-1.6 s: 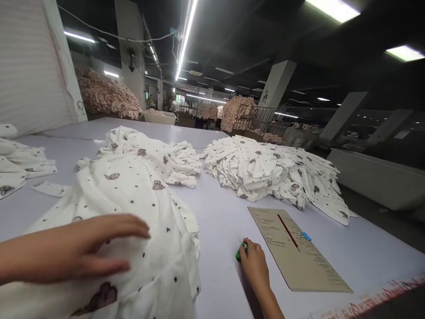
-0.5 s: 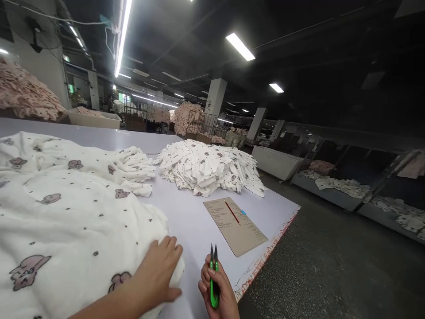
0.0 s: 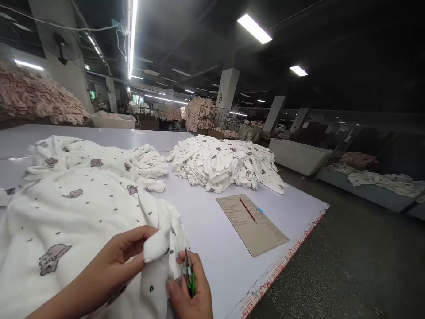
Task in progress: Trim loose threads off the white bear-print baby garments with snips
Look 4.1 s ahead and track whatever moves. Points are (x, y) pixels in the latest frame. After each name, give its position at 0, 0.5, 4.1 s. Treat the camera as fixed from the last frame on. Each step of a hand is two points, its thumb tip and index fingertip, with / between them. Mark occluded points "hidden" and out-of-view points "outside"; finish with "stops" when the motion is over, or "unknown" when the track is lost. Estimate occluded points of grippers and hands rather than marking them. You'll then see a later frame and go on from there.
green thread snips: (190, 275) (162, 272) hidden
white bear-print baby garment: (90, 248) (85, 246) (77, 271)
left hand: (162, 251)/(162, 246) (110, 251)/(106, 245) (125, 297)/(143, 292)
right hand: (169, 281)/(179, 255) (157, 268)/(156, 288) unknown

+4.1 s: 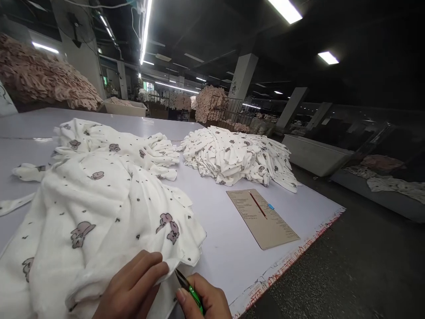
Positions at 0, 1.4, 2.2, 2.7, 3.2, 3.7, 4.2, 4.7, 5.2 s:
green thread snips: hidden hidden (231, 268) (207, 256) (202, 265) (211, 251) (192, 264) (199, 267) (200, 269)
white bear-print baby garment: hidden (143, 233) (89, 229) (96, 230) (92, 232) (93, 237) stops

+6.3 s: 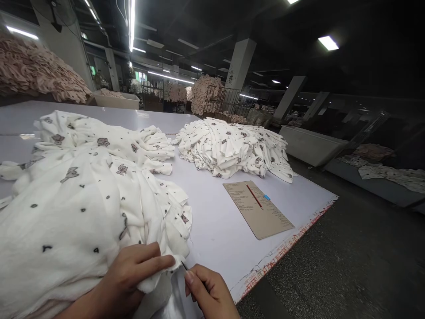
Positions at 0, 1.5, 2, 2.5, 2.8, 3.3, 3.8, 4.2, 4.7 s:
green thread snips: (188, 273) hidden (195, 264) (174, 237) (179, 239) (168, 236) (158, 259) stops
white bear-print baby garment: (76, 239) outside stops
white bear-print baby garment: hidden (62, 244) (44, 254) (49, 255) (49, 252) (40, 254) (39, 254) (36, 257) (36, 257)
left hand: (143, 268)/(174, 262) (157, 232)/(157, 196) (120, 217)/(119, 224) (113, 247)/(110, 247) (120, 229)/(107, 244) (137, 244)/(127, 260) (134, 238)/(116, 258) (137, 246)/(125, 264) (139, 247)/(127, 269)

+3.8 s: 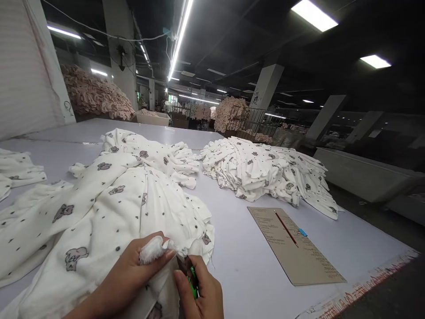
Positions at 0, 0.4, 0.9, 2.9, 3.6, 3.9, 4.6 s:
green thread snips: (191, 276) (189, 278) (189, 277) (196, 288) (221, 289) (222, 287) (185, 272)
white bear-print baby garment: hidden hidden hidden hidden hidden (131, 242) (118, 250)
left hand: (177, 248)/(159, 263) (177, 256)/(166, 272) (179, 257)/(167, 277) (148, 290)/(157, 273) unknown
right hand: (177, 270)/(177, 273) (177, 272)/(175, 278) (183, 275)/(175, 291) (186, 285)/(184, 304) (213, 282)/(212, 305) (215, 286)/(213, 304) (166, 277)/(170, 261)

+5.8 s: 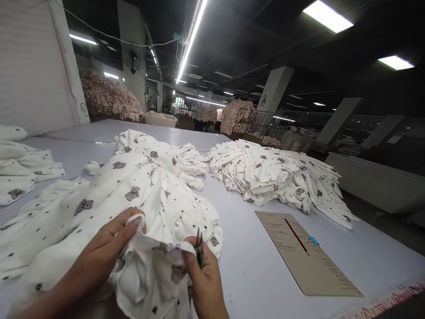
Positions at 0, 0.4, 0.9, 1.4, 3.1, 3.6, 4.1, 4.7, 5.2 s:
green thread snips: (200, 250) (197, 260) (192, 255) (186, 278) hidden (190, 298) (197, 299) (198, 262) (195, 285)
white bear-print baby garment: (133, 248) (121, 246) (117, 243) (119, 242) (73, 218) stops
white bear-print baby garment: hidden hidden hidden hidden (130, 255) (140, 260) (129, 254) (130, 254) (125, 253)
left hand: (147, 221)/(143, 239) (166, 244)/(166, 253) (172, 263)/(177, 262) (169, 264)/(177, 261) (147, 301)/(149, 314) (127, 249)/(129, 252) unknown
right hand: (184, 245)/(179, 252) (179, 249)/(181, 240) (179, 248)/(179, 260) (171, 273)/(172, 268) unknown

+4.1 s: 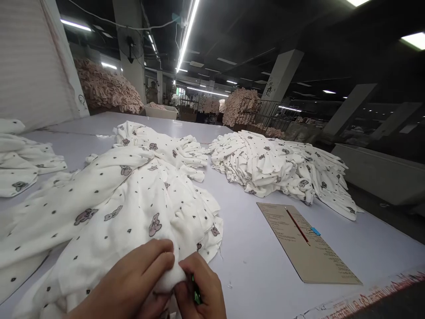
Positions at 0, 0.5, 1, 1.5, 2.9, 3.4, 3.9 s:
green thread snips: (195, 290) (197, 253) (194, 276) (189, 275) hidden hidden (228, 283)
white bear-print baby garment: hidden hidden hidden hidden hidden (140, 247) (136, 236)
right hand: (174, 280)/(175, 280) (187, 246)/(178, 258) (178, 260)/(178, 277) (176, 272)/(177, 281) unknown

